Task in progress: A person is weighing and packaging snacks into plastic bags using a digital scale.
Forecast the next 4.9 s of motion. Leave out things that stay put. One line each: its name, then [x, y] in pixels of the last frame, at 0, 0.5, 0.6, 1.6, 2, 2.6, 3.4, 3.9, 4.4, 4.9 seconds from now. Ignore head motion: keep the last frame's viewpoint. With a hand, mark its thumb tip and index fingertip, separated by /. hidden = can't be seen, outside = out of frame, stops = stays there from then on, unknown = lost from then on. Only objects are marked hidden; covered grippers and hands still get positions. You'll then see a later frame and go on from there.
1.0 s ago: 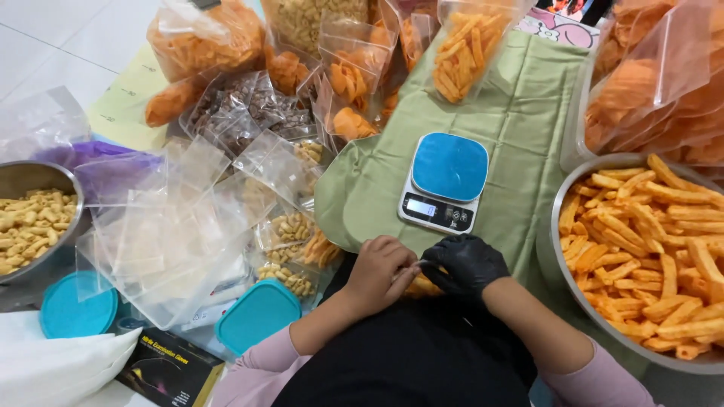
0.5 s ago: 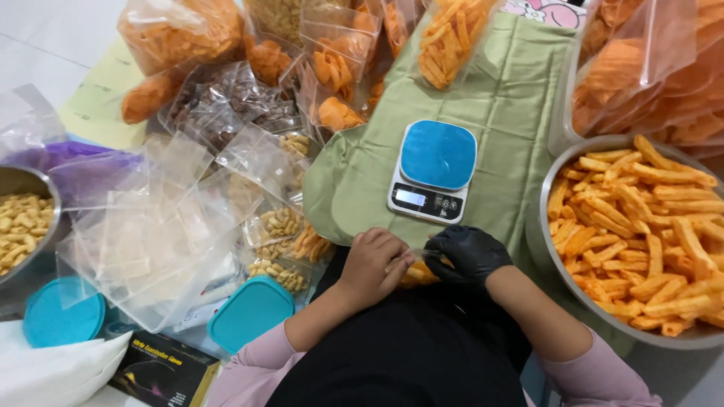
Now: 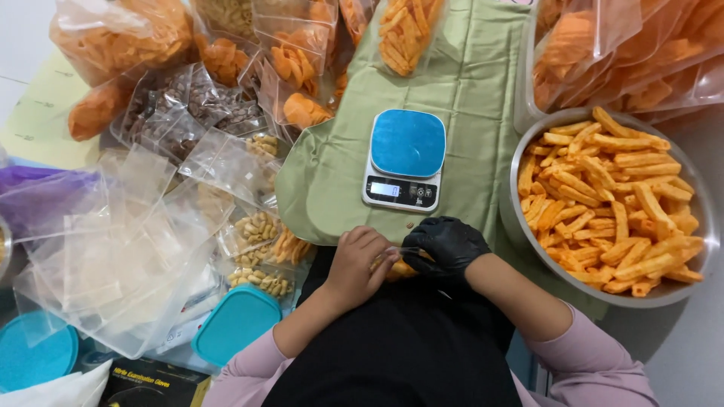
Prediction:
left hand: [397, 256]/[389, 257] [385, 256]/[381, 259] [386, 257]/[383, 260] [386, 255]/[384, 257] [392, 256]/[387, 258] [390, 254]/[386, 255] [377, 256]/[377, 256] [382, 257]/[379, 256] stops
right hand: [408, 260]/[412, 248] [403, 261]/[407, 250] [400, 261]/[405, 253] [410, 259]/[413, 249] [419, 262]/[416, 248] [428, 255]/[425, 244] [438, 246]/[438, 238] [429, 245]/[431, 241] [416, 251]/[421, 242] [417, 252]/[416, 241]

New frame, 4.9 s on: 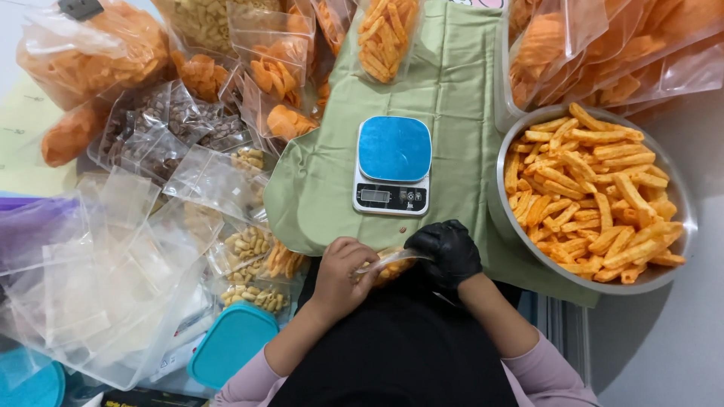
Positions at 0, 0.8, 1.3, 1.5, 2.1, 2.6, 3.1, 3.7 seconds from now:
small clear bag of orange snack sticks: [394, 265] [382, 268] [379, 269] [382, 270] [381, 273] [382, 274] [385, 272] [391, 268]
left hand: [384, 263]/[378, 265] [366, 266]/[363, 270] [368, 265]/[364, 266] [371, 267]/[367, 268] [375, 267]/[367, 270] [376, 269]/[369, 271] [383, 278]/[374, 274] [385, 268]/[380, 266]
right hand: [411, 257]/[410, 246] [402, 260]/[403, 251] [393, 263]/[394, 252] [391, 258]/[395, 252] [387, 264]/[386, 256] [383, 267]/[383, 257] [383, 272]/[383, 262] [398, 255]/[400, 252]

